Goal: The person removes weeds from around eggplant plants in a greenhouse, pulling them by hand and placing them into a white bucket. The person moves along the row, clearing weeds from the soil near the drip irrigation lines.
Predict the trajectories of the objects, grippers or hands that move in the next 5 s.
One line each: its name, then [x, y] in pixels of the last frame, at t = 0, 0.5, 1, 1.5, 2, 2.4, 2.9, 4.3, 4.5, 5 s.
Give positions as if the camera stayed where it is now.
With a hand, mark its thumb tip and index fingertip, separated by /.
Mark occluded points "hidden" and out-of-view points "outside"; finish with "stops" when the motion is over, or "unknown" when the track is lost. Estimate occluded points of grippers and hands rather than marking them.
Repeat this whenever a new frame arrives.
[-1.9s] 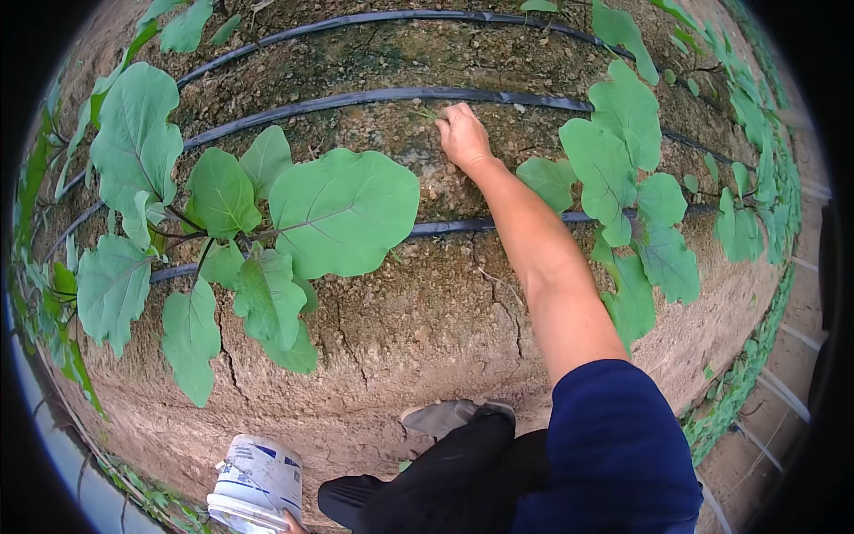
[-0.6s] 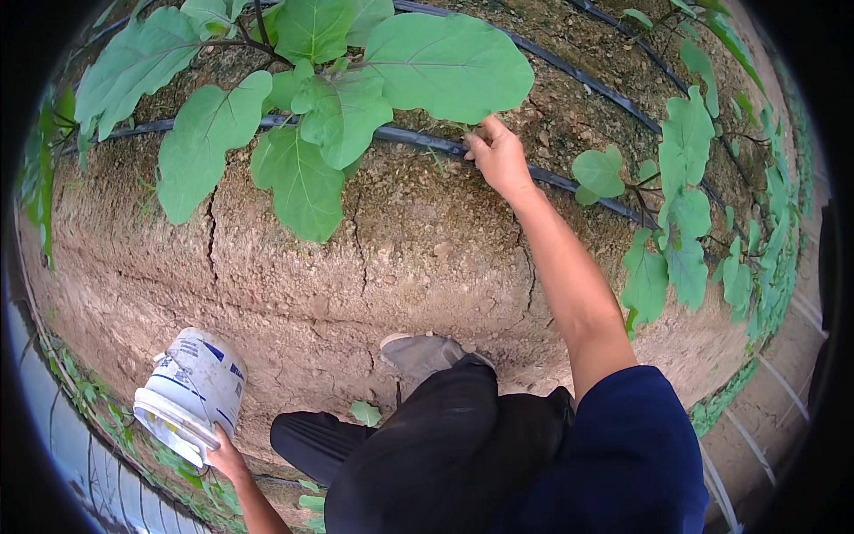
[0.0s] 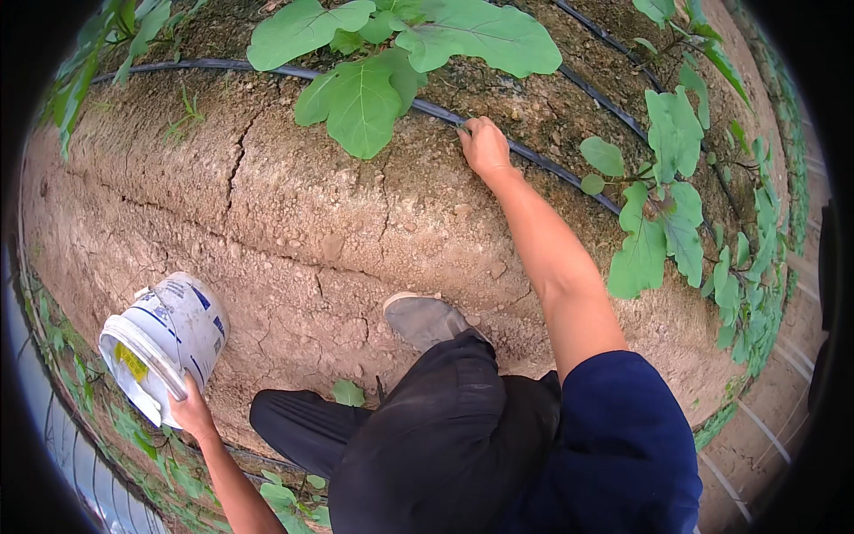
white plastic bucket: [166, 347] [164, 348] [166, 351] [151, 324] stops
leafy eggplant side shoot: [358, 107] [358, 107] [358, 107] [358, 107] [358, 107] [358, 107] [358, 107] [400, 132] [405, 108] [415, 85]
left hand: [184, 374]/[175, 379] [186, 377]/[178, 383] [194, 383]/[185, 387] [327, 202]/[310, 163] outside outside/[354, 15] outside [353, 3]/[353, 11] [348, 8]/[350, 15] [348, 8]/[350, 14]
right hand: [460, 134]/[466, 131] [432, 123]/[441, 123] [432, 74]/[430, 73] [408, 105]/[398, 80] [394, 77]/[393, 86] [390, 54]/[374, 68] [400, 67]/[402, 51] [416, 70]/[403, 53] [424, 74]/[407, 59] [416, 67]/[409, 56]

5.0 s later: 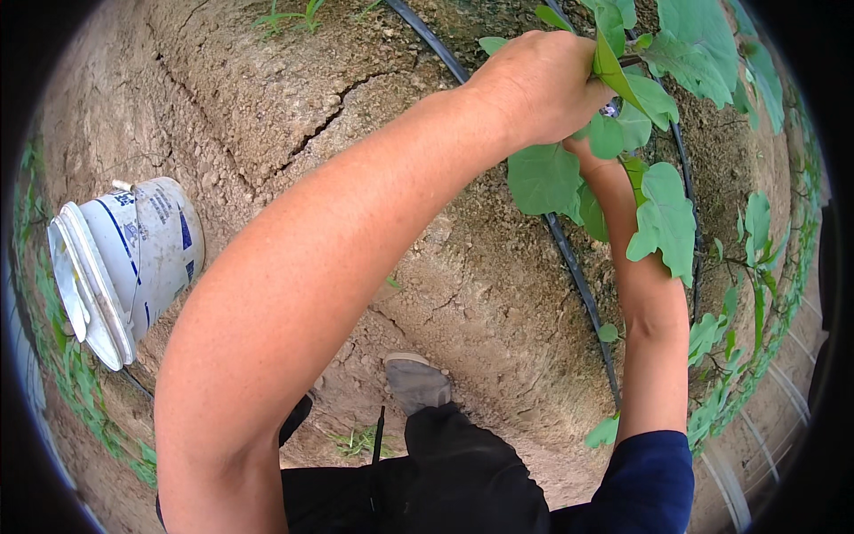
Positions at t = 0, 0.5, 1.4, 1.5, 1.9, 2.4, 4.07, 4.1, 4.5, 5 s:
leafy eggplant side shoot: [590, 211] [592, 197] [584, 170] [617, 178] [586, 153] [590, 194] [583, 209] [582, 210] [581, 213] [565, 218]
left hand: [607, 87]/[591, 83] [609, 87]/[596, 83] [614, 86]/[598, 83] [626, 88]/[613, 80] [606, 85]/[592, 80] [623, 87]/[606, 75] [525, 112]/[527, 109] [527, 111]/[528, 108] [507, 107]/[504, 103] [423, 271]/[428, 255]
right hand: [551, 138]/[552, 121] [556, 118]/[556, 101] [583, 139]/[586, 120] [583, 116]/[588, 97] [561, 109]/[566, 90] [554, 92]/[561, 72] [558, 116]/[556, 109] [561, 118]/[558, 109] [564, 102]/[560, 96] [558, 119]/[564, 110]

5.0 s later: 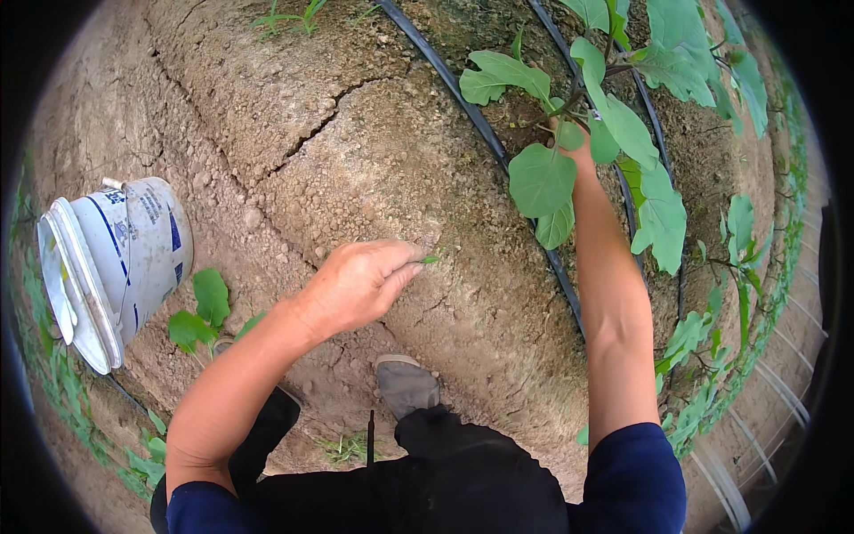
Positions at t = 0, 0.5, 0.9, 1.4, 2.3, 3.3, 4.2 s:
white plastic bucket: [115, 271] [115, 271] [115, 271] [115, 271] [119, 246] [64, 151] [62, 151]
leafy eggplant side shoot: [555, 222] [489, 257] [235, 275] [52, 381] hidden hidden hidden
left hand: [417, 273]/[421, 257] [370, 342]/[370, 325] [199, 262]/[215, 243] [31, 357]/[31, 343] [137, 347]/[130, 340] [66, 186]/[66, 178] [63, 193]/[61, 199]
right hand: [548, 126]/[553, 116] [526, 301]/[527, 312] [288, 355]/[301, 340] [262, 339]/[265, 332] [96, 327]/[112, 308] [157, 190]/[178, 189] [339, 49]/[355, 45]

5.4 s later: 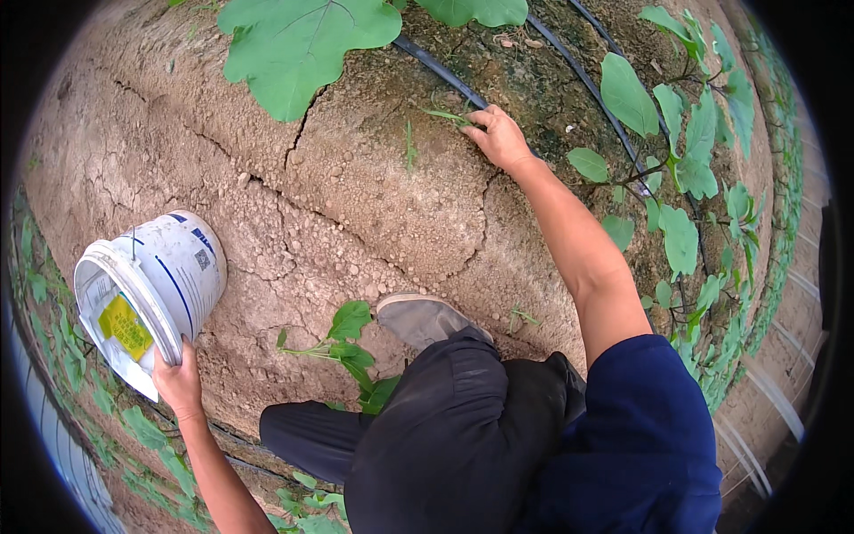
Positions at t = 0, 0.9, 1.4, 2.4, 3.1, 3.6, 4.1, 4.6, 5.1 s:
tuft of long grass weeds: [448, 119] [395, 143] [418, 124] [479, 44] [352, 199] stops
left hand: [181, 340]/[171, 337] [182, 338]/[172, 337] [182, 338]/[170, 337] [180, 341]/[173, 341] [167, 323]/[160, 330] [166, 328]/[160, 338] [168, 329]/[164, 340] [171, 329]/[167, 340] [169, 322]/[161, 332]
right hand: [465, 133]/[466, 120] [412, 157]/[412, 145] [424, 139]/[434, 134] [463, 53]/[467, 55] [392, 23]/[398, 15] [387, 23]/[393, 15] [390, 21]/[396, 14] stops

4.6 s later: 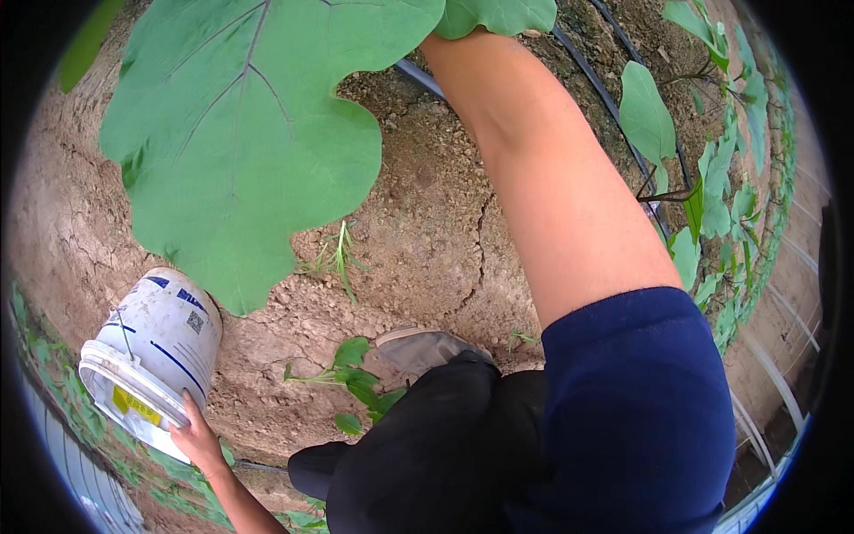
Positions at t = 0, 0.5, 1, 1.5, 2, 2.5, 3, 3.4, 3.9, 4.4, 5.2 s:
white plastic bucket: [151, 360] [152, 360] [151, 364] [150, 364] [152, 361] [150, 361] [150, 363] [149, 363] [150, 364] [150, 367] [152, 378]
left hand: [182, 396]/[179, 400] [179, 391]/[173, 396] [176, 392]/[171, 397] [181, 394]/[174, 397] [186, 393]/[181, 396] [186, 394]/[180, 397] [187, 394]/[181, 394] [189, 393]/[183, 396] [201, 398]/[193, 397] [201, 396]/[195, 393] [211, 405]/[200, 404]
right hand: [364, 18]/[370, 9] [361, 11]/[367, 1] outside outside/[326, 10] [340, 0]/[331, 2] outside outside outside/[343, 1] [363, 4]/[356, 10] [398, 34]/[391, 42] [188, 83]/[194, 67]

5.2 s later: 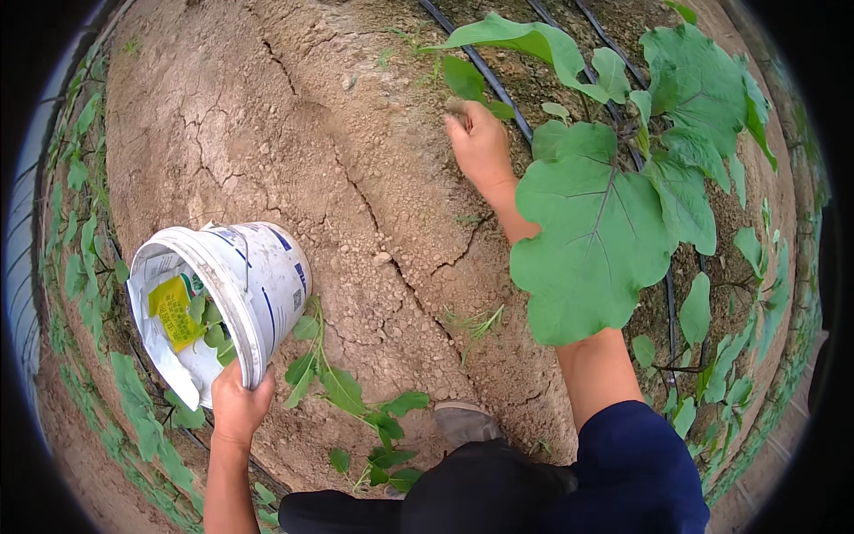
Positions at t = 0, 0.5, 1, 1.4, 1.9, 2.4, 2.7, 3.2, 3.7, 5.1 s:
white plastic bucket: [219, 310] [222, 305] [221, 307] [222, 305] [219, 309] [219, 307] [220, 308] [221, 309] [220, 310] [245, 324]
bunch of small leaves and weeds: [467, 83] [464, 57] [467, 60] [460, 54] [443, 41] [444, 36] [466, 37] [412, 40] [416, 37] hidden
left hand: [266, 374]/[254, 365] [277, 377]/[267, 372] [277, 382]/[265, 378] [279, 379]/[268, 373] [278, 383]/[266, 378] [279, 382]/[267, 378] [282, 383]/[269, 378] [282, 382]/[267, 377] [283, 383]/[268, 376] [273, 371]/[259, 369]
right hand: [446, 119]/[452, 109] [452, 87]/[456, 81] [456, 88]/[460, 82] [452, 85]/[458, 80] [426, 62]/[433, 55] [426, 58]/[436, 54] [440, 50]/[451, 54] [396, 68]/[406, 60] [398, 53]/[410, 51] [440, 297]/[440, 288]

